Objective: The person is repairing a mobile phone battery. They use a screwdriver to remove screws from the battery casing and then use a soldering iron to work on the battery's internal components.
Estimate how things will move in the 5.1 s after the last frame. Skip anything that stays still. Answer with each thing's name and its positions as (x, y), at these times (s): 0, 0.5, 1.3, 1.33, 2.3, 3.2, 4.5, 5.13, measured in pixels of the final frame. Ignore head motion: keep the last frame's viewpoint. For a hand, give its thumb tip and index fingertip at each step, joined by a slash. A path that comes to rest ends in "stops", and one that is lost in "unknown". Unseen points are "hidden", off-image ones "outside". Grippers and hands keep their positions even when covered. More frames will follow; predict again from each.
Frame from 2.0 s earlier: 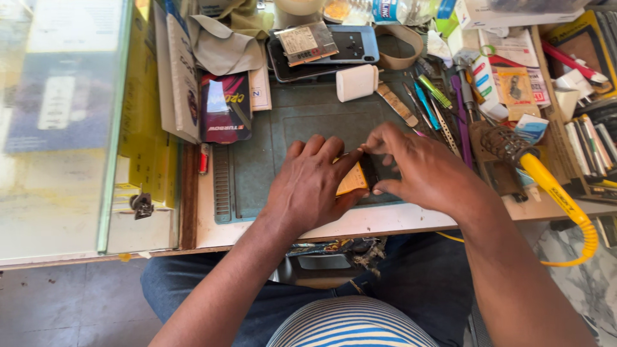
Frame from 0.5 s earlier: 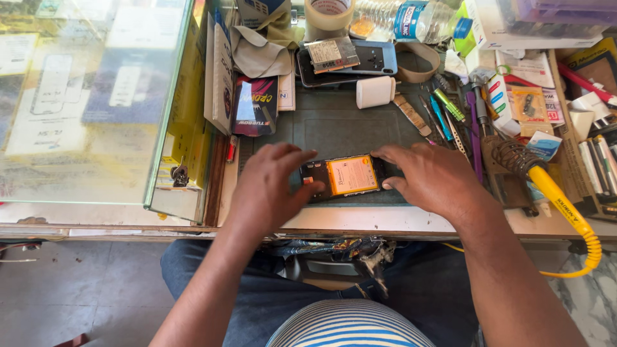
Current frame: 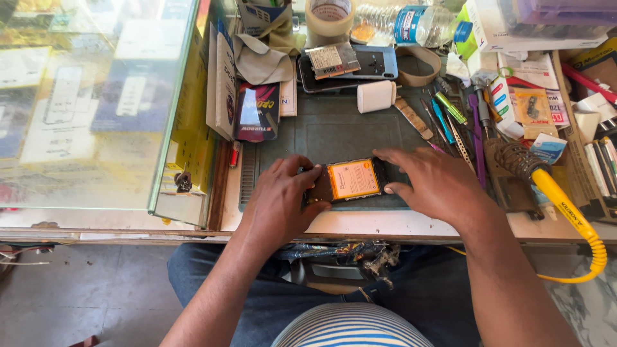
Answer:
metal battery cover plate with printed label: (334, 60) (334, 63) (347, 123) (348, 137) (355, 179) (357, 179) (352, 184) (351, 185)
left hand: (327, 207)/(321, 168) (330, 90)/(316, 44) (332, 149)/(325, 100) (335, 164)/(330, 115) (351, 205)/(344, 158) (356, 193)/(363, 175) (339, 206)/(326, 150) (334, 203)/(333, 177)
right hand: (390, 191)/(381, 153) (389, 192)/(383, 155) (387, 192)/(385, 146) (387, 193)/(386, 144) (389, 193)/(377, 158) (388, 194)/(381, 153) (382, 195)/(379, 169) (379, 194)/(374, 170)

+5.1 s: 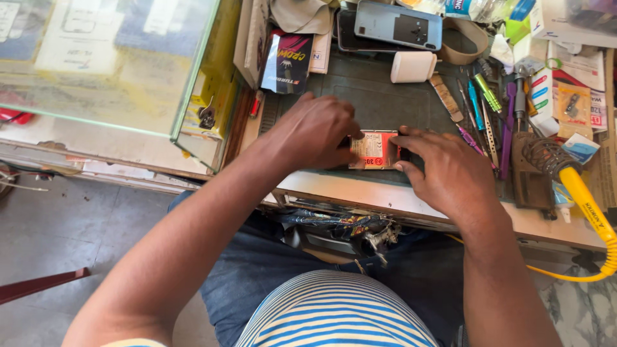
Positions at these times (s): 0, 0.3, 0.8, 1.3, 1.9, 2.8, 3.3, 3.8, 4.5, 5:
grey precision screwdriver: (521, 100) (521, 100) (521, 100) (521, 100) (521, 100) (521, 100) (521, 100) (521, 100) (514, 75) (494, 27)
left hand: (351, 167)/(354, 140) (351, 148)/(351, 135) (382, 180)/(387, 146) (389, 221)/(397, 145) (391, 219)/(399, 147) stops
right hand: (399, 165)/(398, 139) (399, 164)/(398, 138) (403, 163)/(400, 135) (412, 149)/(414, 117) (502, 94)/(501, 85) (545, 97)/(540, 89) (589, 104)/(587, 95) (578, 83)/(581, 76) (512, 90)/(527, 66) (487, 26)/(485, 19)

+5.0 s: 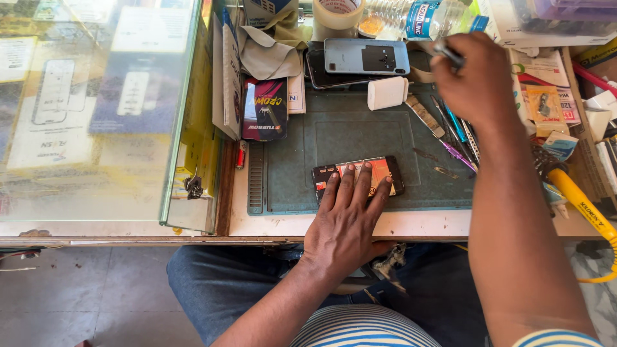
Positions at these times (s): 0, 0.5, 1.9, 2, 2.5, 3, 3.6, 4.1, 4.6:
grey precision screwdriver: (449, 55) (465, 29) (433, 40) (433, 40) (442, 38) (334, 127) (345, 127) (344, 127) (342, 155)
right hand: (443, 56)/(440, 49) (455, 21)/(453, 8) (418, 51)/(451, 18) (416, 52)/(449, 17) (415, 50)/(459, 8) (327, 143)/(321, 85) (335, 139)/(334, 89) (334, 138)/(333, 90) (342, 164)/(327, 133)

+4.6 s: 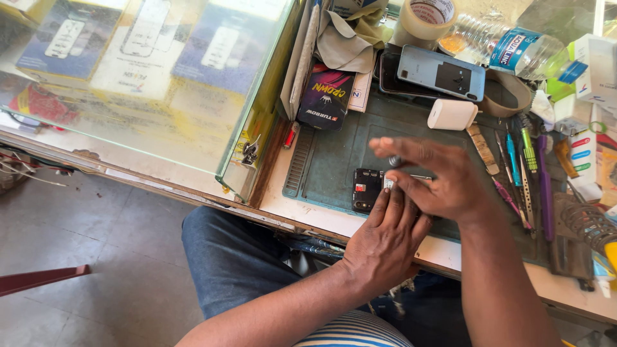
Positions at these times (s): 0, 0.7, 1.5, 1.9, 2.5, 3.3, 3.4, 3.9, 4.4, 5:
grey precision screwdriver: (393, 164) (396, 158) (392, 155) (433, 138) (517, 53) (512, 63) (512, 63) (518, 106) (470, 177) (467, 183)
right hand: (388, 173)/(386, 139) (378, 168)/(388, 130) (384, 167)/(387, 127) (414, 146)/(446, 106) (507, 52)/(561, 16) (495, 63)/(546, 28) (498, 63)/(548, 29) (495, 107)/(551, 74) (451, 176)/(494, 143) (452, 181)/(490, 151)

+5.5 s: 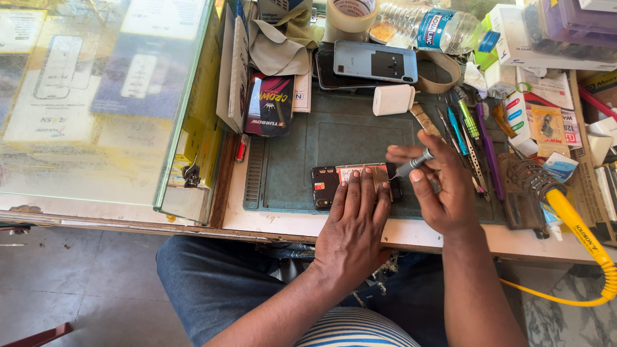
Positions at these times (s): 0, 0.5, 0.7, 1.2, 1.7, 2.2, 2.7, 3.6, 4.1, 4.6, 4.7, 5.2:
grey precision screwdriver: (412, 165) (416, 166) (416, 167) (415, 169) (409, 167) (413, 166) (413, 163) (412, 163) (435, 149) (426, 155) (433, 155) (452, 118)
left hand: (387, 252)/(381, 183) (388, 254)/(382, 184) (387, 254)/(382, 185) (387, 253)/(382, 183) (387, 251)/(381, 183) (388, 250)/(382, 182) (387, 250)/(381, 182) (372, 263)/(379, 184) (349, 253)/(351, 173) (347, 248)/(348, 177) (350, 252)/(348, 180) (354, 252)/(351, 178)
right hand: (408, 172)/(423, 134) (416, 168)/(428, 137) (420, 171)/(427, 139) (402, 174)/(417, 144) (399, 171)/(413, 138) (398, 172)/(421, 138) (394, 166)/(416, 136) (395, 170)/(416, 133) (413, 148)/(456, 115) (404, 153)/(449, 120) (410, 153)/(458, 120) (432, 120)/(450, 104)

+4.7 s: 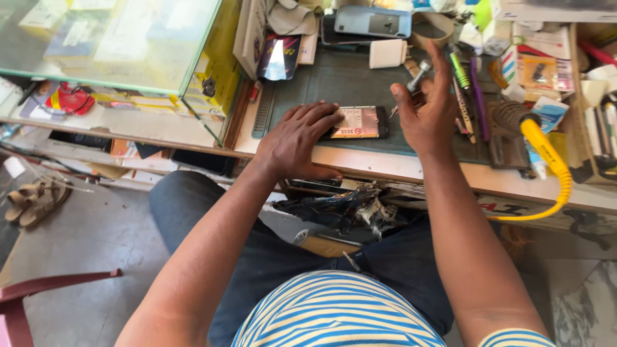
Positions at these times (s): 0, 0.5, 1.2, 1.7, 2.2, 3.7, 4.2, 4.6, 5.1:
grey precision screwdriver: (413, 85) (434, 55) (413, 1) (409, 4) (368, 28) (365, 37) (417, 109) (413, 113) (414, 118)
left hand: (338, 178)/(339, 112) (340, 174)/(340, 108) (353, 140)/(344, 114) (351, 137)/(346, 114) (343, 79)/(344, 55) (346, 81)/(346, 73) (349, 141)/(360, 100) stops
right hand: (393, 84)/(432, 48) (415, 57)/(432, 43) (398, 9)/outside (397, 12)/outside (361, 33)/(372, 18) (361, 47)/(369, 22) (408, 118)/(436, 82) (402, 124)/(429, 88) (404, 128)/(420, 94)

